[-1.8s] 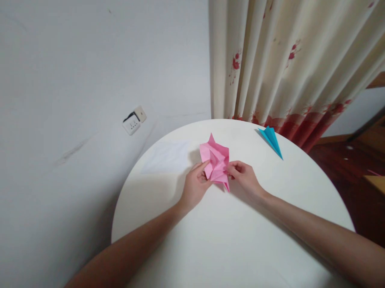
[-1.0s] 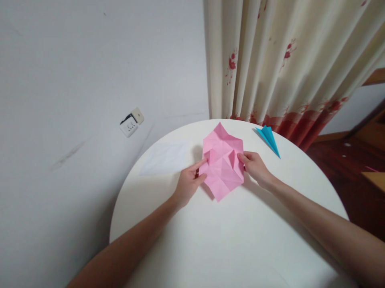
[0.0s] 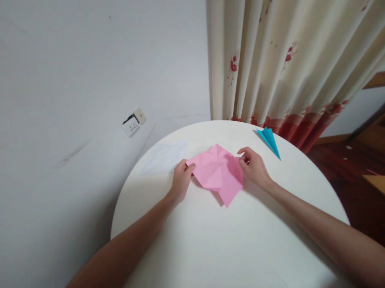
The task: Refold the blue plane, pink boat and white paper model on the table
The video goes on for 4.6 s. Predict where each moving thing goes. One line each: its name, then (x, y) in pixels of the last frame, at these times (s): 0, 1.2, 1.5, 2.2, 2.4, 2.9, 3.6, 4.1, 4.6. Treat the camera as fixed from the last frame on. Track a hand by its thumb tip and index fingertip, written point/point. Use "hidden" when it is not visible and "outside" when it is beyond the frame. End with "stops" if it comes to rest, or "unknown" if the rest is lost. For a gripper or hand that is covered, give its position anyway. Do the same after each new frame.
pink origami paper: (218, 172) (219, 176) (219, 173) (220, 174) (219, 171) (173, 151) (163, 160) (164, 155) (165, 155)
left hand: (196, 164)/(193, 167) (198, 180)/(196, 179) (196, 187)/(202, 170) (200, 181)/(204, 166) (202, 176)/(203, 159) (162, 157)/(159, 143) (180, 157)/(179, 149) (178, 150)/(173, 144) (155, 148)/(149, 146)
right hand: (240, 161)/(237, 156) (246, 156)/(238, 157) (247, 151)/(241, 152) (246, 153)/(240, 152) (245, 152)/(239, 153) (242, 154)/(238, 154) (238, 157)/(235, 159) (262, 147)/(258, 144) (270, 151)/(268, 150)

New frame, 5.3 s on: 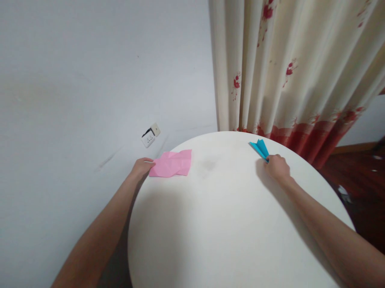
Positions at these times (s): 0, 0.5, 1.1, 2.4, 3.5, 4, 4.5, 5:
blue paper plane sheet: (261, 150) (262, 150) (246, 149) (225, 191) (227, 185) (229, 192) (227, 190) (224, 191)
left hand: (156, 164)/(154, 163) (185, 164)/(183, 158) (187, 155)/(184, 154) (226, 182)/(223, 171) (218, 176)/(217, 168) (222, 177)/(220, 180) stops
right hand: (266, 163)/(265, 163) (267, 163)/(265, 161) (257, 162)/(256, 161) (227, 177)/(226, 179) (229, 173)/(227, 177) (227, 177)/(227, 177) (227, 179)/(227, 170) (225, 194)/(222, 173)

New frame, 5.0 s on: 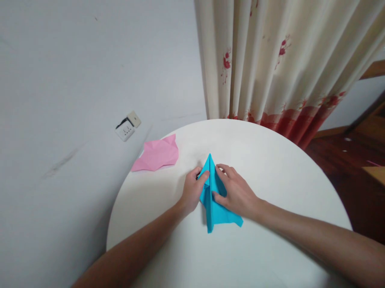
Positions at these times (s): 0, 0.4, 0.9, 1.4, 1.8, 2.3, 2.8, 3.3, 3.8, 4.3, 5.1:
blue paper plane sheet: (215, 200) (219, 195) (218, 193) (210, 190) (209, 190) (214, 189) (219, 194) (223, 191) (217, 192) (208, 193) (206, 175)
left hand: (210, 171)/(208, 177) (209, 173)/(207, 177) (197, 164)/(192, 166) (197, 164)/(202, 162) (196, 164)/(204, 164) (196, 164)/(203, 161) (196, 164)/(203, 162) (199, 164)/(195, 166) (193, 160)/(190, 170) (185, 157)/(188, 163) (182, 193)/(183, 195)
right hand: (217, 191)/(212, 168) (222, 175)/(219, 163) (220, 171)/(219, 162) (221, 185)/(217, 156) (221, 181)/(215, 165) (230, 171)/(221, 155) (225, 169)/(220, 169) (235, 152)/(236, 157) (231, 157)/(235, 164) (226, 158)/(228, 164) (232, 186)/(223, 186)

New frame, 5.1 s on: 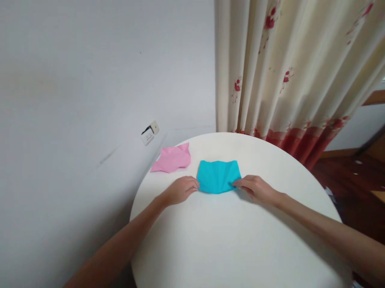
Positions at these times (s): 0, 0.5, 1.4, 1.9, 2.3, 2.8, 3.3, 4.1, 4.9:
blue paper plane sheet: (218, 176) (220, 178) (214, 152) (177, 144) (173, 156) (173, 158) (178, 160) stops
left hand: (198, 188)/(198, 191) (218, 201)/(223, 200) (196, 153)/(204, 150) (159, 157)/(168, 153) (169, 159)/(174, 154) (171, 161)/(173, 155) (170, 157)/(168, 152) (221, 183)/(218, 171) (218, 185)/(220, 175)
right hand: (240, 186)/(232, 186) (240, 193)/(235, 194) (233, 150)/(229, 151) (196, 156)/(187, 154) (182, 171)/(181, 173) (172, 162)/(176, 156) (189, 168)/(189, 161) (225, 181)/(224, 168) (226, 181)/(224, 172)

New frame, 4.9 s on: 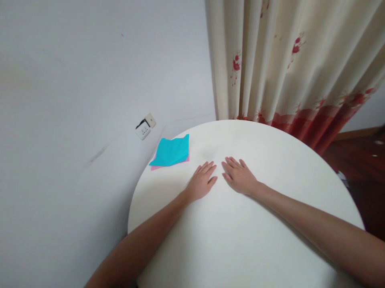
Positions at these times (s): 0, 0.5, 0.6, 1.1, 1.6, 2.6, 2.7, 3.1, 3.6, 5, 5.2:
blue paper plane sheet: (171, 151) (171, 151) (171, 151) (172, 151) (169, 140) (222, 218) (223, 212) (226, 198) (228, 188) stops
left hand: (216, 178)/(218, 167) (190, 164)/(189, 154) (182, 163)/(181, 154) (179, 164)/(178, 161) (157, 149)/(157, 146) (206, 170)/(214, 164) (213, 181)/(220, 171) (222, 185)/(223, 170) (226, 177)/(225, 164) stops
right hand: (225, 174)/(223, 163) (227, 176)/(223, 166) (226, 176)/(223, 166) (226, 176)/(223, 167) (227, 175)/(223, 165) (212, 197)/(212, 180) (214, 192)/(214, 175) (223, 181)/(220, 167) (225, 172)/(223, 160) stops

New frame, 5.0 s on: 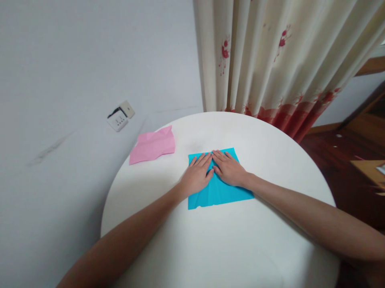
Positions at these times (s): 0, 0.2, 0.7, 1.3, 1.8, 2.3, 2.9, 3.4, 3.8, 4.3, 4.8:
blue paper plane sheet: (218, 181) (218, 181) (218, 181) (218, 181) (218, 181) (218, 181) (218, 181) (218, 181) (218, 181) (217, 178) (225, 170)
right hand: (213, 167)/(210, 155) (213, 167)/(211, 155) (214, 167)/(212, 155) (214, 167)/(212, 155) (214, 166)/(214, 154) (216, 164)/(214, 153) (213, 167)/(211, 155) (215, 164)/(215, 151) (226, 154)/(227, 146) (232, 155)/(235, 147) (238, 151)/(233, 139)

